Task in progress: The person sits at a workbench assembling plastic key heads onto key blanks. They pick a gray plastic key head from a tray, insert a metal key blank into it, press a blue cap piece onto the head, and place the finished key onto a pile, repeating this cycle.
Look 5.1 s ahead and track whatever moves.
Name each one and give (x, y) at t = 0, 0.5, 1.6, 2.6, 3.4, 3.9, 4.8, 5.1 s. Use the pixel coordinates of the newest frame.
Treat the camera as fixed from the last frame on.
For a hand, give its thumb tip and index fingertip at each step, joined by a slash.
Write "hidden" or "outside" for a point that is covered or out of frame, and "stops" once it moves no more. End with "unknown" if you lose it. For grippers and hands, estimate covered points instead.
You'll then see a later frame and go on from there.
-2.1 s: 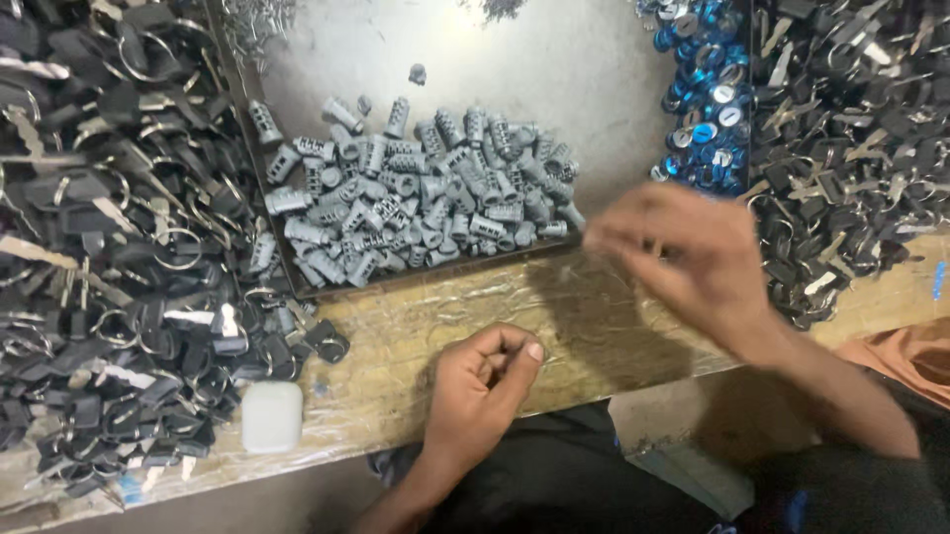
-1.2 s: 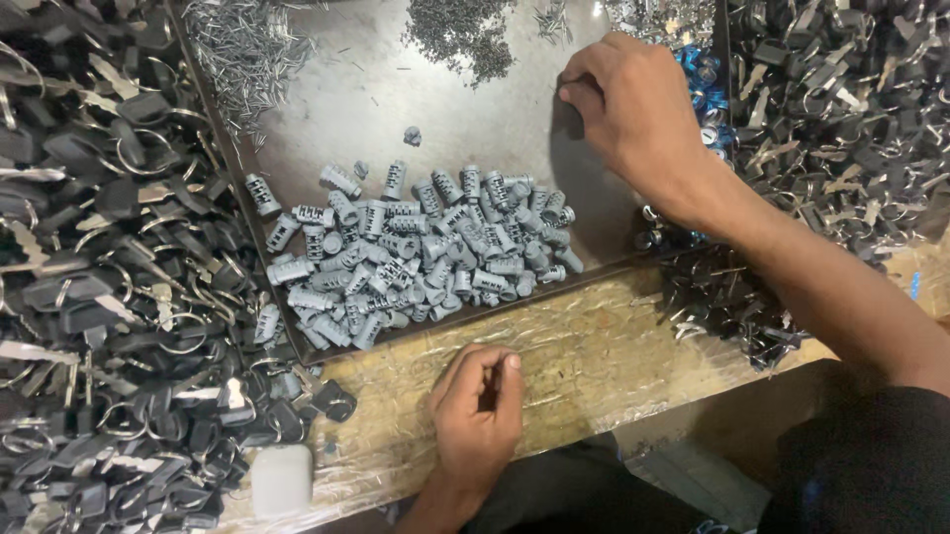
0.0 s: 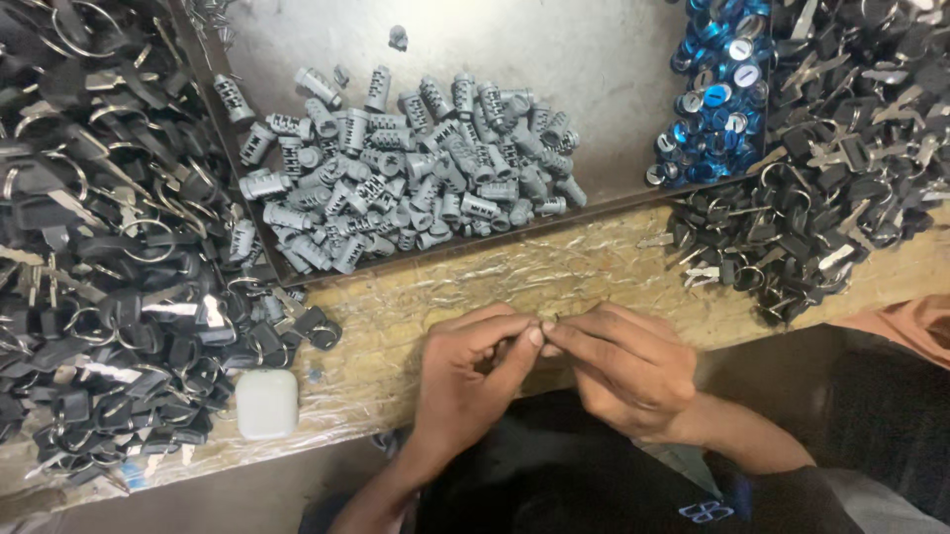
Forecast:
gray slotted lock cylinder: hidden hidden hidden (575, 348) (540, 326) (549, 327) (541, 319) (531, 321)
left hand: (535, 338)/(543, 333) (539, 319)/(538, 320) (523, 299)/(523, 303) (545, 335)/(540, 341) (517, 323)/(519, 318) (544, 338)/(539, 330) (538, 322)/(532, 316) (522, 315)/(520, 309)
right hand: (570, 343)/(561, 321) (609, 118)/(609, 55) outside (572, 345)/(578, 323) (684, 104)/(689, 76) (717, 39)/(725, 19) (669, 87)/(642, 55) (615, 231)/(615, 214)

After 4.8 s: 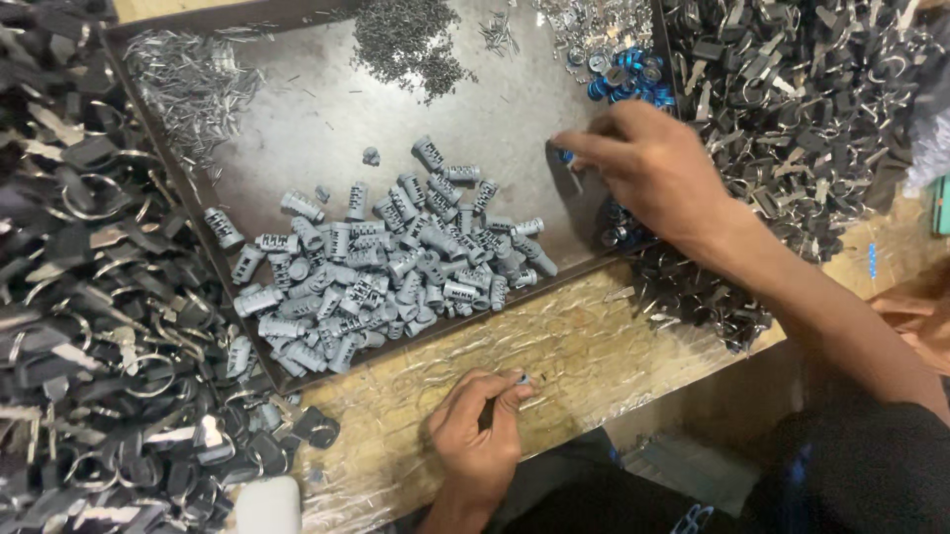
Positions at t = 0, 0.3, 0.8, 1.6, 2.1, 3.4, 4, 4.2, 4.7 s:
gray slotted lock cylinder: (524, 381) (517, 387) (594, 524) (539, 413) (473, 453) (532, 354) stops
blue metal cap: hidden hidden (636, 518) (543, 404) (482, 449) (545, 349) stops
black-headed keys on a ring: hidden hidden hidden (743, 360) (509, 440) (562, 341) stops
left hand: (521, 381)/(515, 375) (505, 377)/(502, 371) (528, 479)/(519, 454) (508, 408)/(512, 400) (471, 425)/(473, 413) (532, 378)/(528, 369) (506, 393)/(521, 390) (482, 376)/(487, 374) (502, 394)/(499, 392)
right hand: (600, 159)/(573, 138) (577, 289)/(574, 275) (575, 512)/(582, 481) (683, 361)/(704, 351) (511, 424)/(530, 429) (559, 72)/(573, 78) (542, 395)/(532, 383) (520, 204)/(500, 186) (516, 158)/(501, 134)

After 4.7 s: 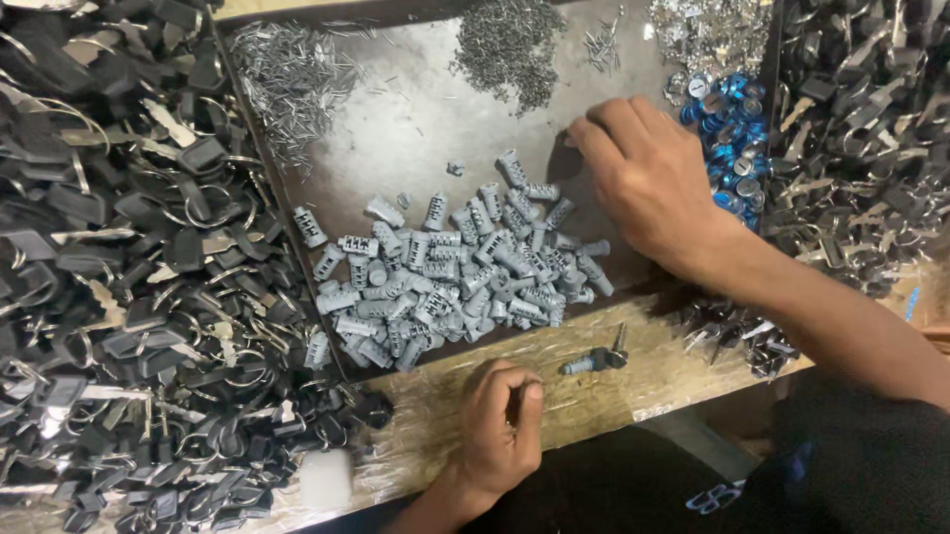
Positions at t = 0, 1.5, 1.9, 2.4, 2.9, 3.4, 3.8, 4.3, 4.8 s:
left hand: (535, 386)/(532, 384) (564, 375)/(563, 379) (540, 356)/(541, 360) (544, 363)/(556, 365) (551, 383)/(563, 377) (554, 374)/(556, 369) (548, 363)/(550, 357) (531, 367)/(533, 370) (552, 375)/(560, 388)
right hand: (586, 159)/(577, 133) (607, 342)/(603, 338) (592, 124)/(586, 105) (573, 383)/(588, 372) (585, 394)/(593, 383) (591, 390)/(587, 375) (572, 373)/(570, 357) (548, 250)/(540, 237) (631, 294)/(621, 273)

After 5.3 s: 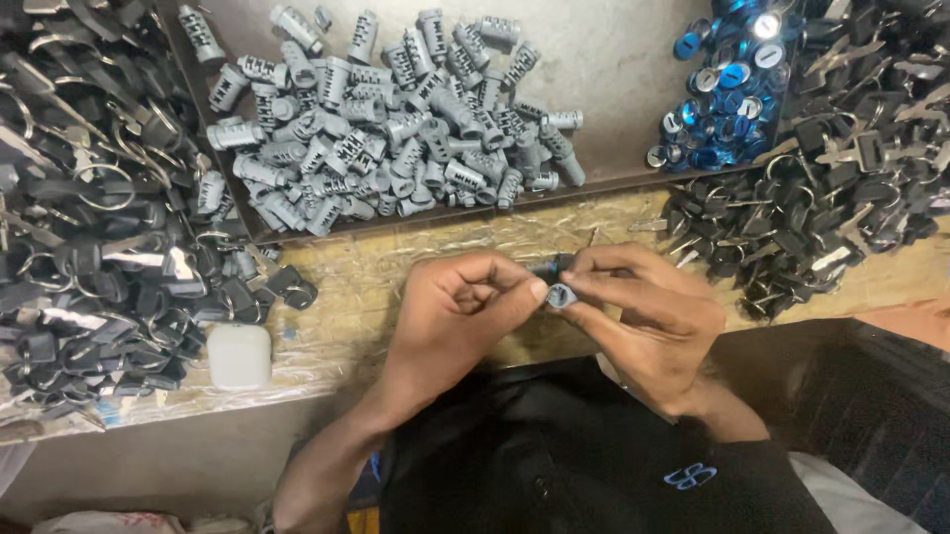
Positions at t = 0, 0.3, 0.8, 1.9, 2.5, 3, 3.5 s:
gray slotted lock cylinder: (560, 295) (549, 296) (495, 296) (542, 327) (537, 339) (502, 269) (482, 296)
blue metal cap: hidden hidden hidden (558, 319) (544, 335) (512, 267) (493, 295)
black-headed keys on a ring: hidden hidden hidden hidden hidden (563, 314) (542, 305)
left hand: (537, 290)/(542, 301) (534, 291)/(517, 298) (492, 292)/(492, 281) (530, 326)/(531, 322) (559, 323)/(566, 315) (522, 278)/(516, 266) (499, 308)/(502, 285)
right hand: (573, 307)/(573, 276) (558, 306)/(563, 273) (570, 269)/(581, 242) (560, 333)/(570, 307) (547, 353)/(557, 332) (583, 304)/(584, 300) (558, 317)/(558, 285)

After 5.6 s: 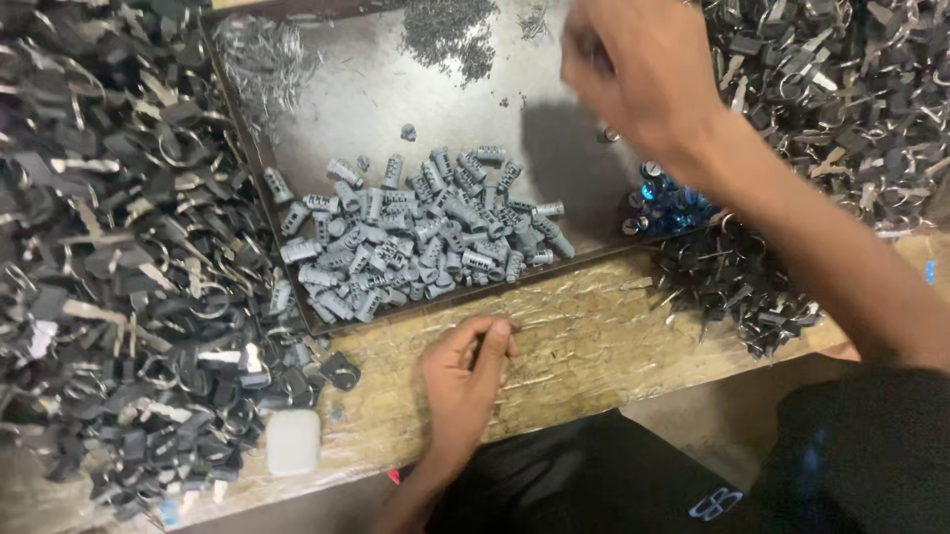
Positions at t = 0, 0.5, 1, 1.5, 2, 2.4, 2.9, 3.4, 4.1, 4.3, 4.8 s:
left hand: (504, 328)/(517, 330) (513, 347)/(515, 338) (521, 350)/(524, 346) (537, 361)/(537, 354) (535, 369)/(531, 367) (502, 349)/(504, 350) (513, 338)/(511, 339) (503, 332)/(504, 336) (521, 345)/(520, 348) (520, 345)/(518, 346) (501, 335)/(507, 340)

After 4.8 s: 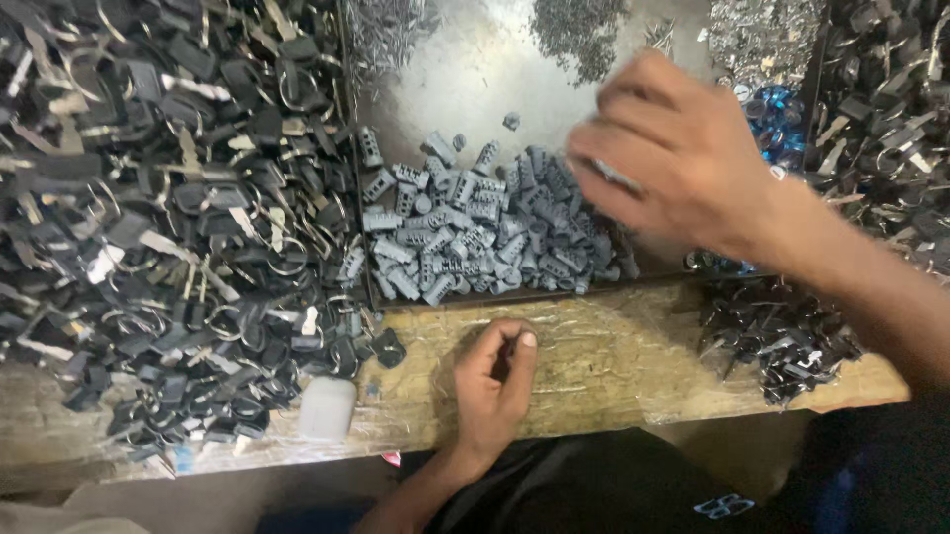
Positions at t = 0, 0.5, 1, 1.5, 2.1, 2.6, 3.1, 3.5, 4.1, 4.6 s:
gray slotted lock cylinder: (600, 187) (600, 187) (600, 187) (609, 280) (618, 369) (603, 383) (603, 389) (559, 371) (562, 361) (552, 424)
left hand: (534, 336)/(538, 343) (556, 363)/(567, 363) (550, 370)/(555, 365) (543, 361)/(545, 363) (596, 373)/(605, 395) (582, 372)/(579, 380) (603, 403)/(590, 379) (539, 366)/(545, 364) (545, 358)/(552, 352) (536, 400)/(529, 391)
right hand: (569, 163)/(564, 149) (588, 375)/(599, 377) (587, 392)/(581, 362) (585, 180)/(581, 143) (616, 375)/(626, 348) (606, 384)/(602, 363) (593, 391)/(599, 373) (700, 213)/(700, 193) (656, 224)/(649, 187) (567, 418)/(580, 396)

